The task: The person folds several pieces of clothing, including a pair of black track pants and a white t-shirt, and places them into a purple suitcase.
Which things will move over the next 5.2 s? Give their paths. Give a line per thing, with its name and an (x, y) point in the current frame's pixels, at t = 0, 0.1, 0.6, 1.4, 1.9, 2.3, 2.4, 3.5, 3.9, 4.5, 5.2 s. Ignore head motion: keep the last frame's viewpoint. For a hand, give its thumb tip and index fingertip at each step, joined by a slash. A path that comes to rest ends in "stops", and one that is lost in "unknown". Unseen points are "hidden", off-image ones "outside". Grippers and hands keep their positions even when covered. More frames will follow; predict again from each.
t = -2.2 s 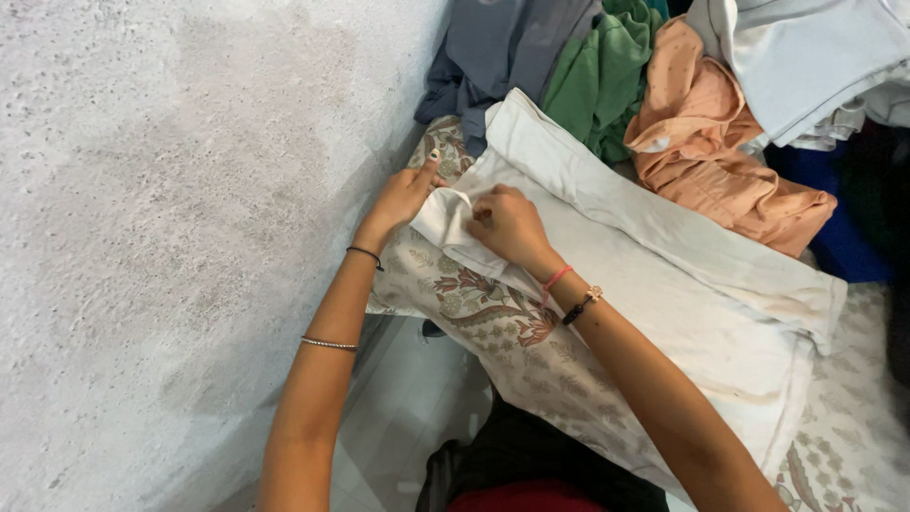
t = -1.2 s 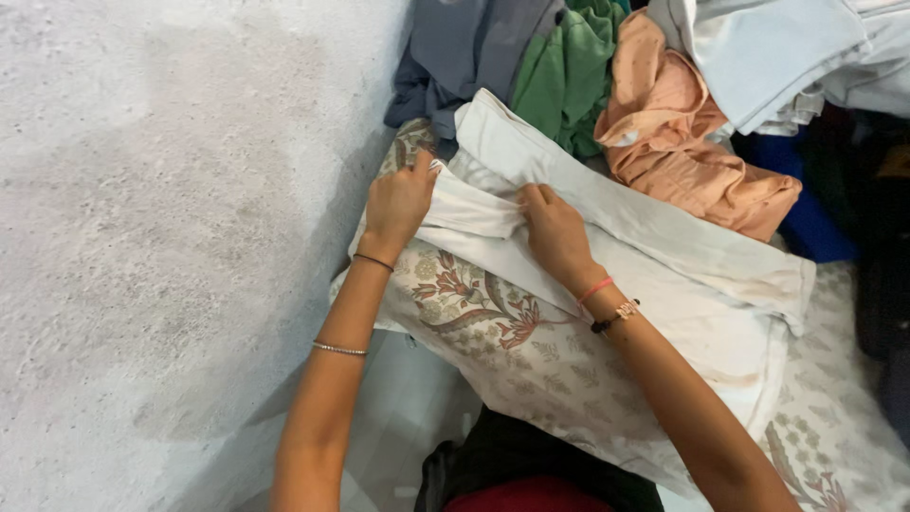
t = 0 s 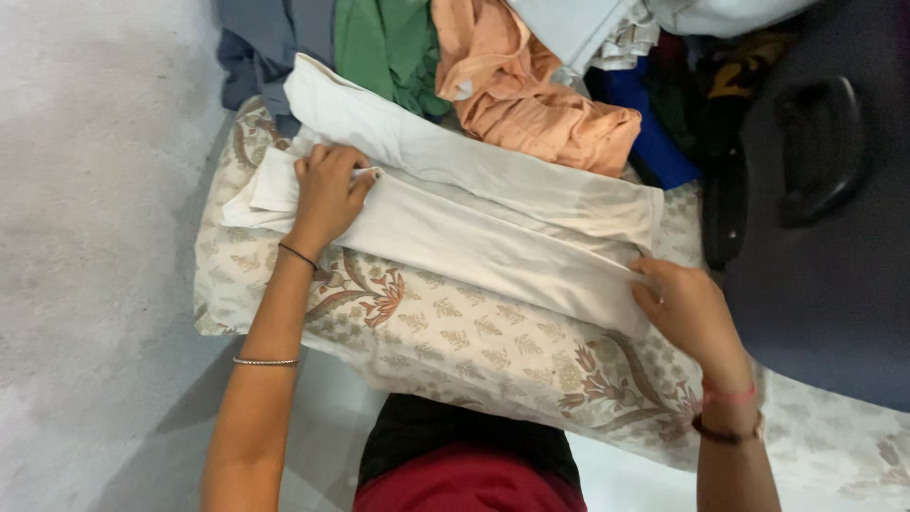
white printed t-shirt: (462, 213) (458, 208) (469, 203) (458, 201) (452, 203) (461, 205) (459, 203) (456, 207) (459, 206) (427, 197) (385, 177)
left hand: (376, 179)/(366, 171) (374, 176)/(365, 169) (440, 221)/(443, 191) (584, 280)/(598, 240) (576, 263)/(575, 211) (574, 263)/(575, 217) (572, 263)/(576, 220) (664, 257)/(656, 242) (646, 254)/(641, 238) (543, 189)/(542, 178) (333, 132)/(358, 72)
right hand: (633, 285)/(632, 266) (633, 273)/(633, 255) (618, 318)/(624, 298) (676, 267)/(669, 256) (597, 262)/(632, 220) (578, 257)/(605, 216) (592, 255)/(621, 218) (646, 297)/(658, 300) (638, 296)/(654, 297) (541, 269)/(552, 242) (321, 234)/(332, 154)

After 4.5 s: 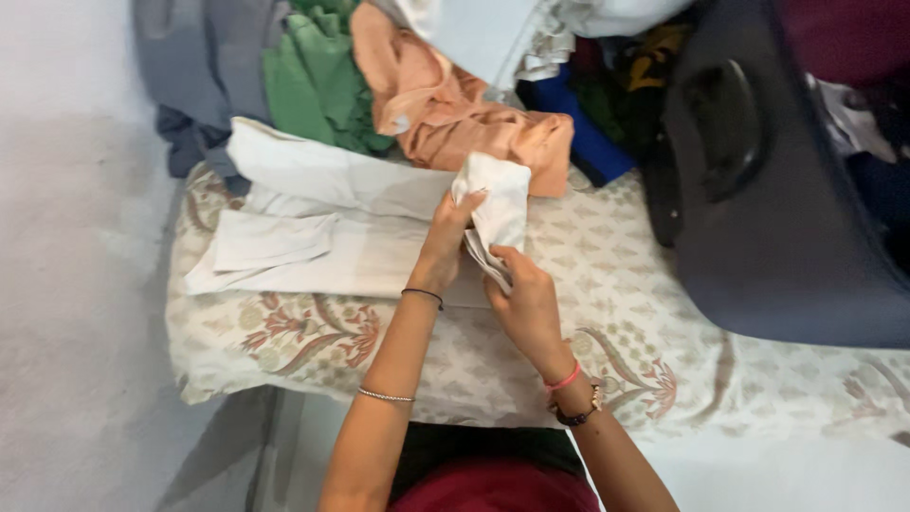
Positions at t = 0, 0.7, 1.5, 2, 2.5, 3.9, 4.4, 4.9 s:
white printed t-shirt: (373, 228) (327, 216) (309, 220) (347, 232) (489, 280) (492, 281) (486, 285) (496, 292)
left hand: (481, 199)/(480, 190) (270, 184)/(282, 126) (412, 308)/(395, 277) (417, 325)/(417, 311) (577, 367)/(574, 357) (435, 223)/(420, 215) (419, 218)/(410, 206) (471, 257)/(450, 208)
right hand: (489, 275)/(494, 248) (276, 282)/(273, 205) (418, 165)/(400, 151) (473, 191)/(471, 191) (610, 234)/(605, 228) (415, 347)/(415, 321) (400, 344)/(404, 322) (521, 287)/(555, 248)

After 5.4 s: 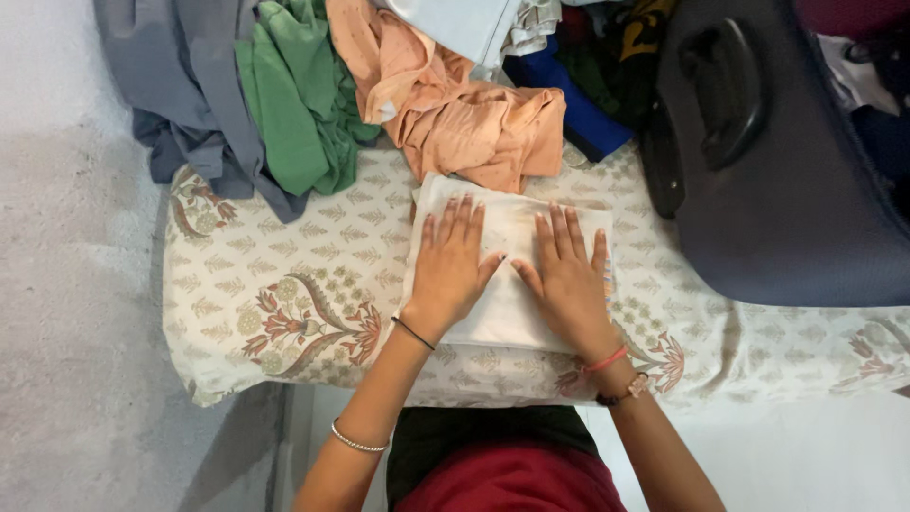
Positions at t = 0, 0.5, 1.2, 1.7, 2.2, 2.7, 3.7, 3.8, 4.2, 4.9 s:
white printed t-shirt: (509, 267) (510, 266) (494, 260) (480, 247) (460, 256) (457, 258) (464, 257) (462, 259) (465, 259) (453, 266)
left hand: (497, 255)/(476, 203) (494, 254)/(477, 210) (453, 233)/(483, 212) (442, 291)/(424, 247) (414, 301)/(419, 267) (487, 276)/(463, 235) (500, 284)/(452, 238) (500, 287)/(456, 240) (482, 283)/(482, 241) (471, 189)/(490, 171)
right hand: (519, 261)/(547, 216) (597, 274)/(619, 263) (529, 235)/(534, 222) (442, 247)/(445, 233) (467, 300)/(464, 250) (471, 241)/(452, 211) (479, 182)/(476, 172) (497, 188)/(494, 176) (501, 225)/(522, 247) (483, 279)/(487, 249)

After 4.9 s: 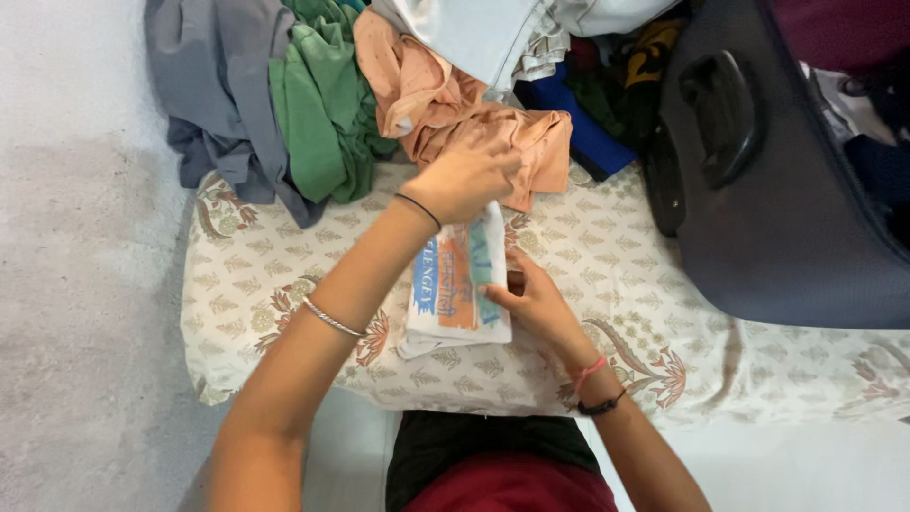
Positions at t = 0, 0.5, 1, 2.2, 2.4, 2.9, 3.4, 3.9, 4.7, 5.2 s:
white printed t-shirt: (459, 277) (546, 156) (532, 252) (531, 257) (532, 258) (562, 228) outside (897, 86) (823, 115) (844, 111)
left hand: (479, 206)/(498, 190) (481, 148)/(487, 134) (478, 302)/(473, 277) (468, 253)/(445, 262) (477, 250)/(458, 253) (502, 205)/(504, 164) (902, 33)/outside (857, 108)/(846, 112) (775, 149)/(781, 115) (809, 130)/(819, 90)
right hand: (487, 291)/(493, 263) (611, 191)/(594, 161) (594, 316)/(568, 270) (603, 264)/(616, 274) (588, 260)/(610, 269) (629, 228)/(635, 199) outside outside (828, 146)/(843, 112) (828, 126)/(844, 85)

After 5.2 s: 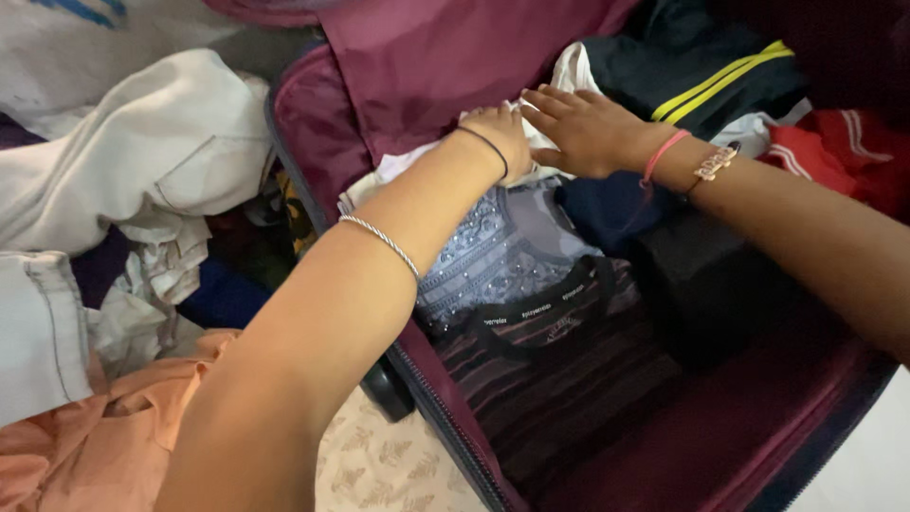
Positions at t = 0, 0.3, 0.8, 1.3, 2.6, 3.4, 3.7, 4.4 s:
white printed t-shirt: (540, 128) (541, 125) (515, 168) stops
multicolored patchwork cloth: (239, 263) (239, 263) (239, 263) (239, 263) (274, 263) (181, 307) (92, 346) outside
pale gray trousers: (100, 199) (100, 199) (100, 199) (100, 199) (93, 186) (34, 204) (79, 193) (79, 193)
left hand: (525, 156)/(511, 106) (520, 157)/(511, 107) (518, 161)/(498, 69) (272, 347)/(200, 180) (184, 183)/(205, 149) (162, 225)/(163, 175) (128, 407)/outside outside
right hand: (534, 156)/(523, 102) (530, 158)/(524, 103) (522, 154)/(509, 77) (261, 395)/(196, 206) (234, 236)/(275, 167) (149, 320)/(105, 277) outside outside

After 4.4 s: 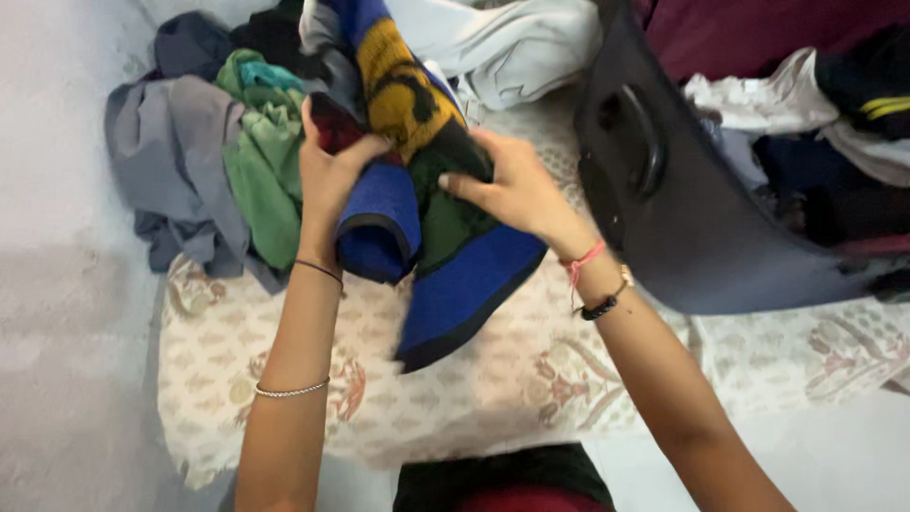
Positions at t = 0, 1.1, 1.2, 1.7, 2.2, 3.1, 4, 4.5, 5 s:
multicolored patchwork cloth: (419, 178) (437, 282) (444, 280) (407, 270) (408, 237) (390, 248) (404, 252) stops
left hand: (379, 140)/(333, 98) (387, 323)/(367, 265) (355, 301)/(340, 262) (172, 289)/(166, 286) (199, 364)/(153, 369) (225, 384)/(220, 396) (217, 397)/(212, 401) (219, 394)/(210, 400) (226, 376)/(193, 394)
right hand: (444, 180)/(447, 145) (470, 260)/(454, 211) (483, 252)/(464, 208) (486, 194)/(474, 157) (332, 362)/(309, 330) (323, 356)/(302, 340) (356, 359)/(347, 350) (362, 372)/(349, 362) (360, 385)/(342, 377)

